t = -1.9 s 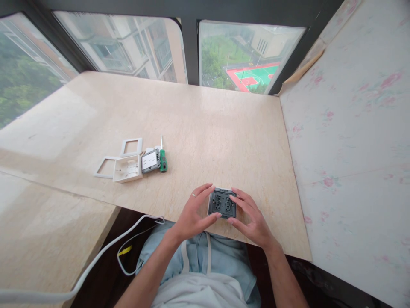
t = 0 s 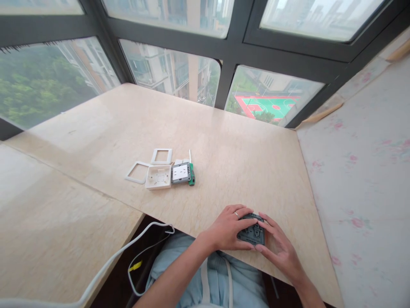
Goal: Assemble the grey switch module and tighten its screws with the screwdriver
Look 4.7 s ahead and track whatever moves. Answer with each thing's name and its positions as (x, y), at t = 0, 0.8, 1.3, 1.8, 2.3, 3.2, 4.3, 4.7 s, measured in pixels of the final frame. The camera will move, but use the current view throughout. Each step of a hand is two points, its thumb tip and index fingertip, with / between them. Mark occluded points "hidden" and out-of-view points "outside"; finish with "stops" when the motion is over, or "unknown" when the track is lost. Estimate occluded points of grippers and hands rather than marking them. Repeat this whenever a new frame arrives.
green-handled screwdriver: (192, 169) (192, 169) (192, 167) (210, 166) (302, 206) (320, 231) (318, 234) (315, 233)
left hand: (257, 252)/(260, 223) (258, 250)/(259, 219) (251, 246)/(255, 211) (251, 244)/(254, 209) (256, 251)/(256, 210) (254, 245)/(254, 208) (256, 246)/(255, 208) unknown
right hand: (258, 242)/(257, 222) (213, 187)/(216, 172) (191, 183)/(194, 178) (215, 174)/(212, 176) (363, 204)/(322, 194) (335, 238)/(336, 214) (329, 244)/(331, 224) (326, 242)/(330, 222)

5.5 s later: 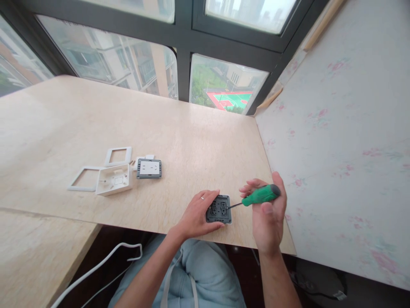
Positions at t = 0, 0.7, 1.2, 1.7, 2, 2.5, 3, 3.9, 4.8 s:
green-handled screwdriver: (255, 198) (252, 203) (249, 205) (253, 210) (251, 207) (254, 206) (255, 203) (254, 202) (254, 198)
right hand: (266, 202)/(276, 175) (263, 199)/(257, 181) (253, 202)/(255, 187) (254, 205)/(259, 188) (263, 209)/(261, 187) (269, 207)/(262, 185) (269, 203)/(263, 179) (252, 199)/(260, 180) (256, 200)/(266, 184)

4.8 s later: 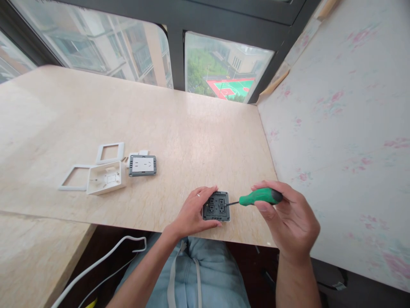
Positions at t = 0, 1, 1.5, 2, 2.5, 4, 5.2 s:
green-handled screwdriver: (253, 198) (254, 190) (256, 191) (258, 198) (257, 202) (256, 202) (273, 215)
left hand: (222, 226)/(218, 187) (222, 226)/(217, 187) (222, 225)/(218, 187) (222, 225)/(217, 188) (222, 225)/(218, 189) (223, 223)/(219, 188) (197, 195)/(194, 179)
right hand: (255, 201)/(268, 183) (278, 202)/(270, 180) (268, 204)/(270, 185) (260, 208)/(271, 195) (256, 208)/(271, 195) (247, 209)/(261, 190) (290, 213)/(306, 198)

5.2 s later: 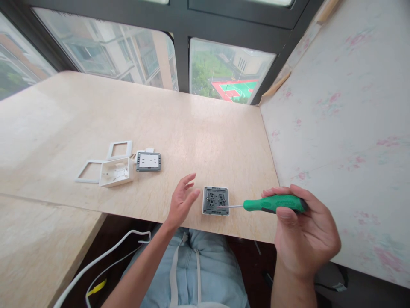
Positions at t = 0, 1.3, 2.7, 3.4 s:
green-handled screwdriver: (264, 204) (182, 182) (200, 186) (205, 182)
left hand: (197, 189)/(195, 175) (188, 183)/(180, 171) (202, 194)/(195, 174) (220, 188)/(206, 170)
right hand: (279, 202)/(293, 189) (212, 218)/(216, 186) (212, 214)/(215, 187) (212, 214)/(216, 187)

